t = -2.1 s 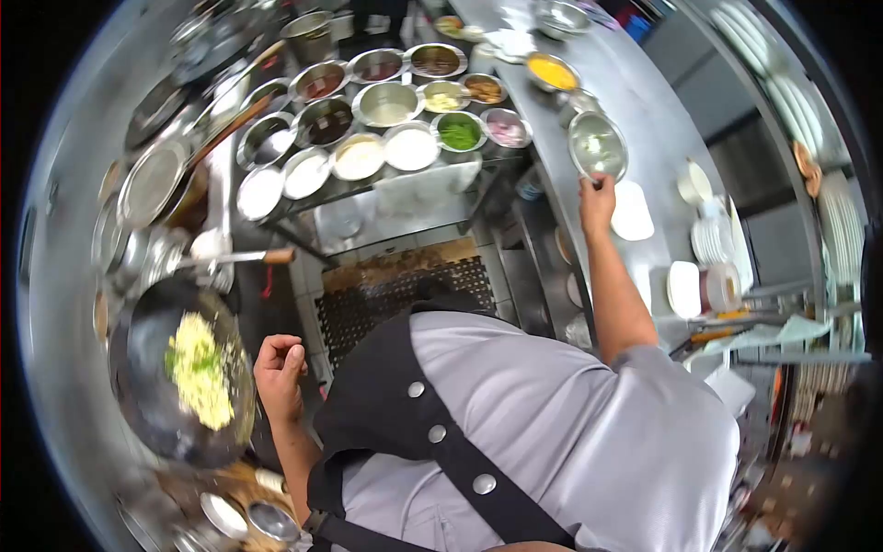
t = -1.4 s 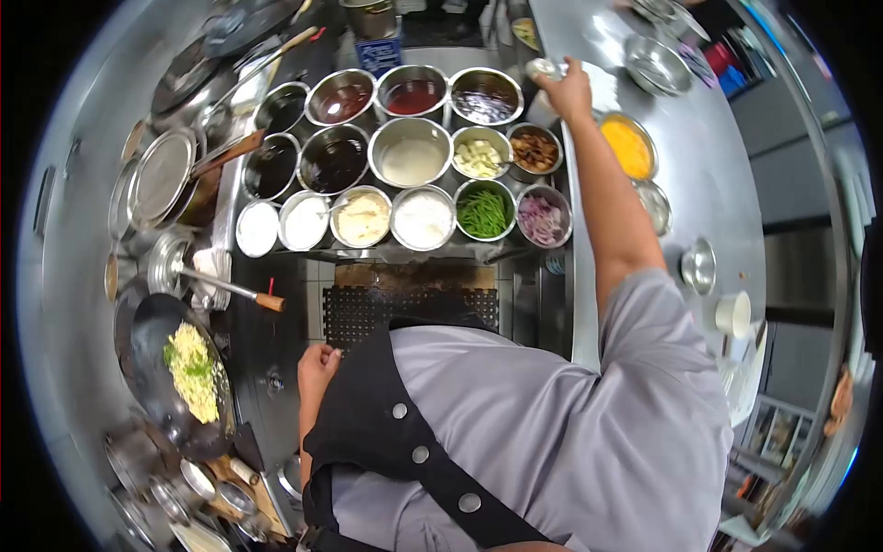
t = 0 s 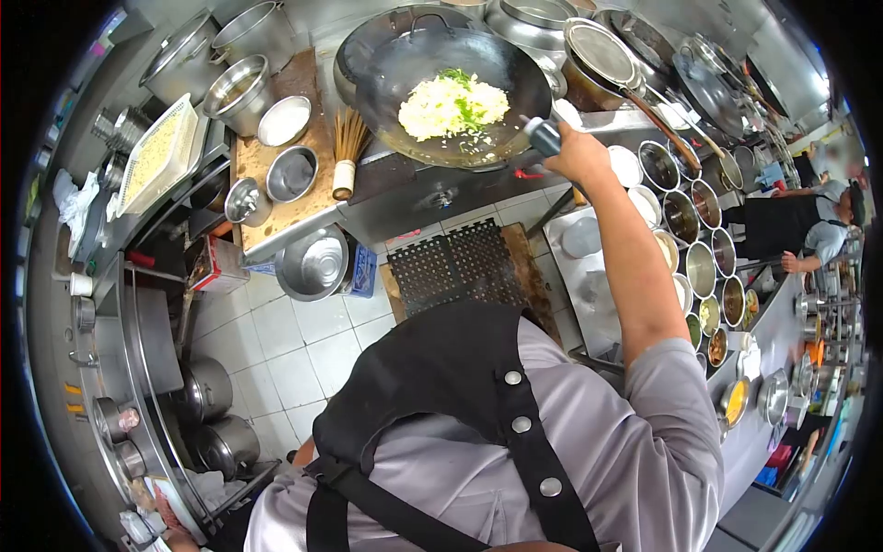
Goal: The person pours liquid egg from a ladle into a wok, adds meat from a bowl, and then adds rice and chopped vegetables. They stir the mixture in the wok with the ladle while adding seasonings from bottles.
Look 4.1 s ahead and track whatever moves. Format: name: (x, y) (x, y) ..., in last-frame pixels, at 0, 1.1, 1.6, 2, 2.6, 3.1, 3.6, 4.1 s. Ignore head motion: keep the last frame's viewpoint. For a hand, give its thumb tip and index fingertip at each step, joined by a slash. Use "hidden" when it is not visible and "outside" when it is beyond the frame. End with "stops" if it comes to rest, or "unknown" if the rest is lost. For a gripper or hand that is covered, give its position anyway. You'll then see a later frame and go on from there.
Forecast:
black wok: (453, 99) (453, 92) (457, 90) (426, 39) stops
steel ladle with wooden handle: (552, 128) (552, 128) (552, 128) (552, 128) (552, 128) (552, 128) (553, 108) (515, 44)
dark sauce squeeze bottle: (544, 137) (759, 327) (764, 308) hidden hidden hidden hidden hidden
left hand: (336, 469)/(332, 467) (508, 165)/(494, 155) (508, 143)/(487, 147) (452, 67)/(436, 69) (446, 58)/(430, 63) (450, 57)/(435, 62) (451, 56)/(435, 64) (466, 52)/(447, 64)
right hand: (551, 167)/(560, 138) (766, 319)/(776, 329) (777, 284)/(771, 286) (583, 215)/(580, 217) (521, 164)/(524, 165) (537, 162)/(532, 169) (570, 157)/(559, 168) (582, 101)/(566, 84)

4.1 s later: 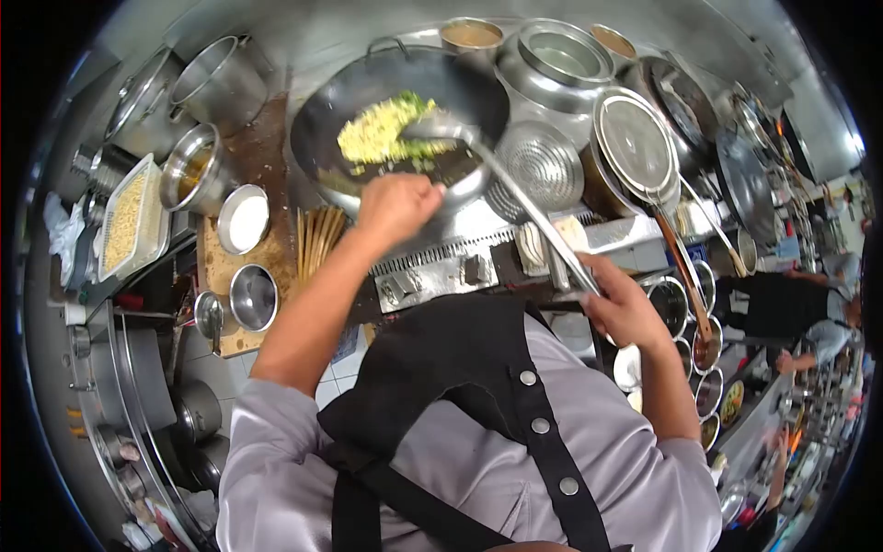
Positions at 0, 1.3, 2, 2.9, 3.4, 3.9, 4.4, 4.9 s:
black wok: (399, 121) (387, 154) (389, 116) (392, 143) (388, 158) (384, 135) (380, 120) (381, 119)
steel ladle with wooden handle: (513, 193) (456, 133) (436, 136) (468, 127) (459, 113) (432, 43) (413, 80) (405, 93)
left hand: (443, 187)/(416, 201) (435, 259)/(407, 271) (438, 203)/(414, 215) (436, 255)/(413, 262) (435, 265)/(411, 270) (428, 231)/(399, 239) (426, 196)/(400, 207) (427, 200)/(408, 209)
right hand: (587, 301)/(575, 260) (519, 241)/(508, 198) (469, 187)/(465, 173) (503, 184)/(500, 166) (565, 201)/(516, 156) unknown

